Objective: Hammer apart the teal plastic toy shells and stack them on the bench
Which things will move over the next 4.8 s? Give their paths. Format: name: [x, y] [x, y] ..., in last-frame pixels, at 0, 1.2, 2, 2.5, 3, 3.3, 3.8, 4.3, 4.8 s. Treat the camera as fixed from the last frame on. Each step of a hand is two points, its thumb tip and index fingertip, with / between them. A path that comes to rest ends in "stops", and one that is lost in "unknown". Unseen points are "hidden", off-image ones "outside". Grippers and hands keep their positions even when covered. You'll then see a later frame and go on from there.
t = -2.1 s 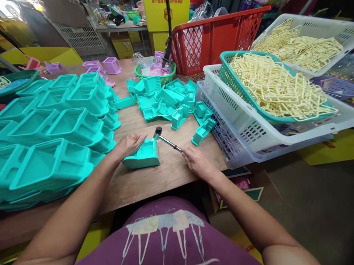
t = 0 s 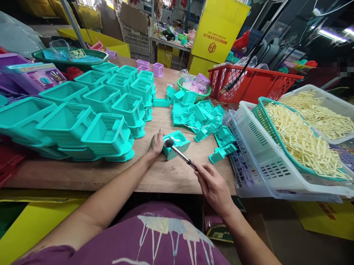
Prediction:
small hammer with black handle: [191, 163] [207, 160] stops
teal plastic toy shell: [177, 144] [177, 144] [161, 124] [171, 114] [177, 116] [177, 116] [177, 116] [177, 116] [175, 104]
left hand: [163, 128]/[166, 138] [177, 153]/[166, 136] unknown
right hand: [197, 174]/[192, 161] [187, 164]/[187, 155] [164, 138]/[171, 132] [177, 130]/[180, 127] [180, 129]/[183, 124] [178, 138]/[180, 133] [165, 139]/[164, 132] [166, 117]/[163, 112] [176, 109]/[180, 103]

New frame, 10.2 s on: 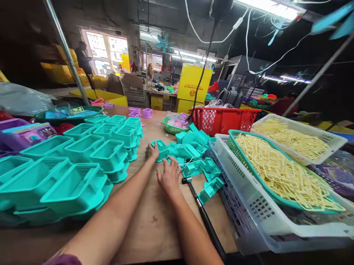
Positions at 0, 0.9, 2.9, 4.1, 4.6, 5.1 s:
teal plastic toy shell: [160, 150] [167, 142] stops
bunch of teal toy shells: hidden hidden [89, 127] [88, 124] [107, 146] [135, 178]
bunch of teal toy shells: hidden hidden [24, 175] [30, 172] outside hidden
left hand: [160, 145]/[155, 143] [164, 160]/[161, 155] [52, 242]/[60, 238] [18, 161]/[25, 168] outside unknown
right hand: [159, 168]/[162, 159] [169, 165]/[172, 157] [162, 203]/[160, 200] [87, 122]/[90, 125] unknown

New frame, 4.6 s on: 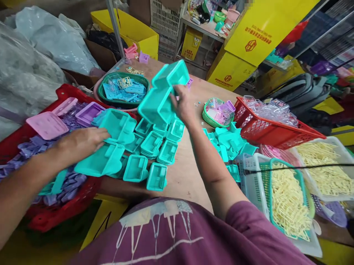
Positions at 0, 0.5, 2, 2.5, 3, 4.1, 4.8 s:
bunch of teal toy shells: [165, 144] [186, 177] [178, 172] stops
bunch of teal toy shells: [108, 144] hidden [190, 129] [190, 128] [189, 122] [188, 130] hidden
bunch of teal toy shells: hidden hidden hidden [164, 118] [161, 117] [181, 89] [192, 108]

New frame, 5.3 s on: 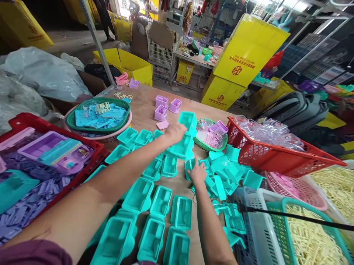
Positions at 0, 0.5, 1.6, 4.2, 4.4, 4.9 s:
teal plastic toy shell: [194, 164] [194, 164] [189, 172] [206, 177] hidden hidden
bunch of teal toy shells: [183, 136] [148, 102] [114, 100] [186, 166] stops
left hand: [183, 135]/[181, 134] [150, 108]/[145, 105] [115, 106]/[110, 103] [179, 162]/[179, 157] [131, 167]/[126, 159] [124, 187]/[124, 182]
right hand: [190, 170]/[197, 159] [163, 132]/[166, 130] [187, 172]/[183, 168] [191, 178]/[188, 179] [168, 193]/[171, 187] [144, 196]/[144, 193]

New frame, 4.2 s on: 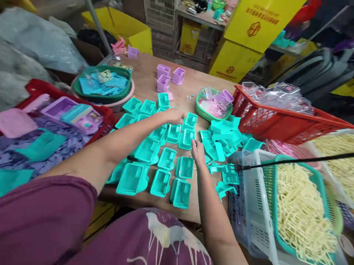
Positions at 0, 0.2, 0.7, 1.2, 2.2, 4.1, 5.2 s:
teal plastic toy shell: [180, 194] [180, 194] [180, 194] [200, 222] [191, 205] hidden [195, 207]
teal plastic toy shell: hidden hidden hidden [178, 195] [174, 168] hidden hidden
left hand: [180, 123]/[180, 120] [136, 125]/[132, 120] [133, 141]/[133, 139] [178, 217]/[179, 212] [176, 177]/[177, 179] [125, 176]/[114, 167] [108, 170]/[110, 163]
right hand: [191, 139]/[190, 141] [171, 147]/[174, 145] [151, 149]/[151, 147] [208, 225]/[204, 224] [191, 140]/[196, 137] unknown

